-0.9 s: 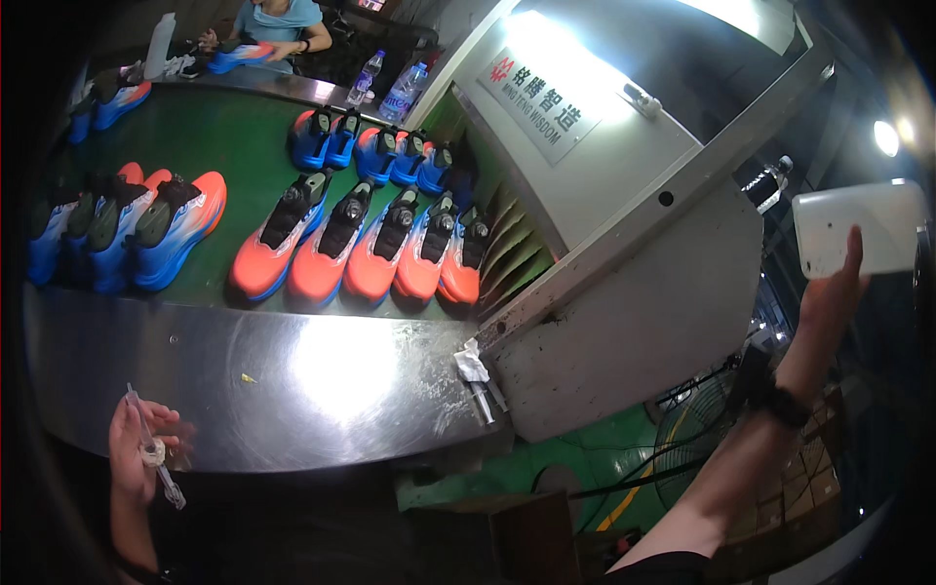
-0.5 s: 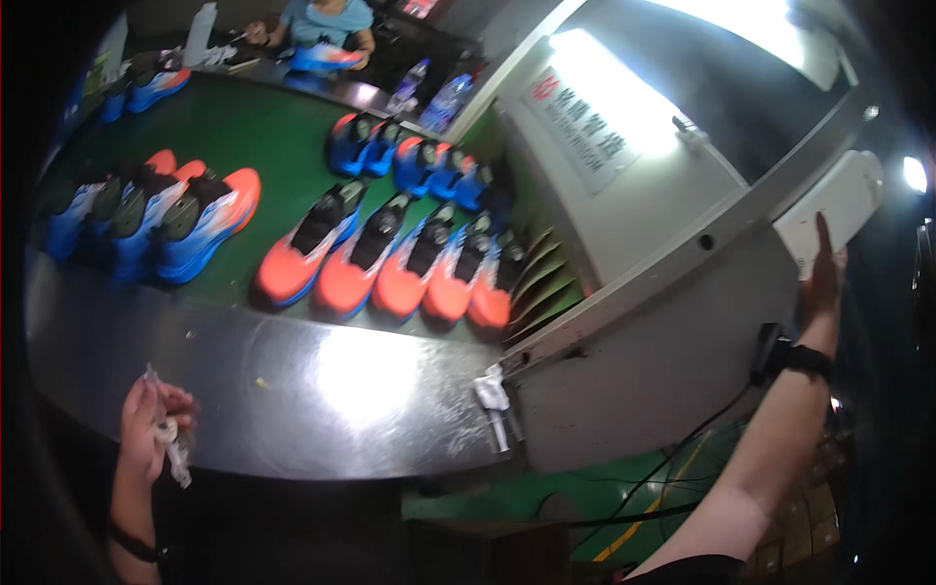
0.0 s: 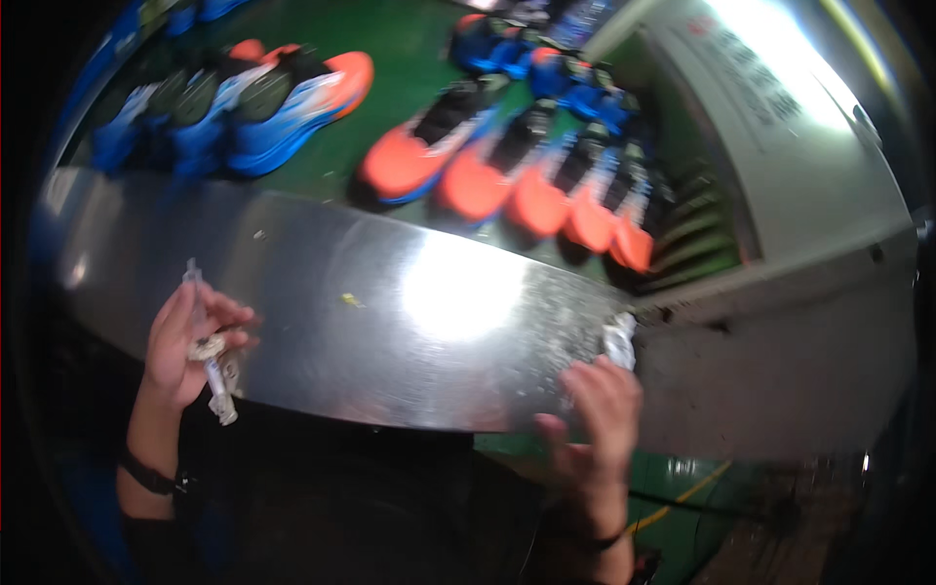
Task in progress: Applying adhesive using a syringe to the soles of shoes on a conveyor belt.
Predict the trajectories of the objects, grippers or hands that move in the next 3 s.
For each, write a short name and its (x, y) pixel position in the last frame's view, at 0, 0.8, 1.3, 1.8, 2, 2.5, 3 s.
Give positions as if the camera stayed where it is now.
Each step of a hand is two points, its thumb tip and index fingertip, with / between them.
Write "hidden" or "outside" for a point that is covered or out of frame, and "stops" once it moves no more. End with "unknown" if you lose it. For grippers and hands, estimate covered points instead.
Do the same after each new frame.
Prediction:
clear plastic syringe wrapped with tape: (209, 348) (194, 340) (197, 341) (196, 333) (197, 332) (197, 329) (188, 321)
left hand: (186, 280)/(213, 301) (172, 270)/(197, 301) (181, 273)/(201, 306) (188, 267)/(207, 298) (189, 268)/(207, 296) (182, 262)/(204, 295) (178, 259)/(197, 284)
right hand: (549, 417)/(567, 381) (466, 405)/(500, 364) (459, 379)/(497, 344) (465, 372)/(503, 338) (474, 375)/(500, 356) (474, 370)/(501, 344) (481, 398)/(499, 378)

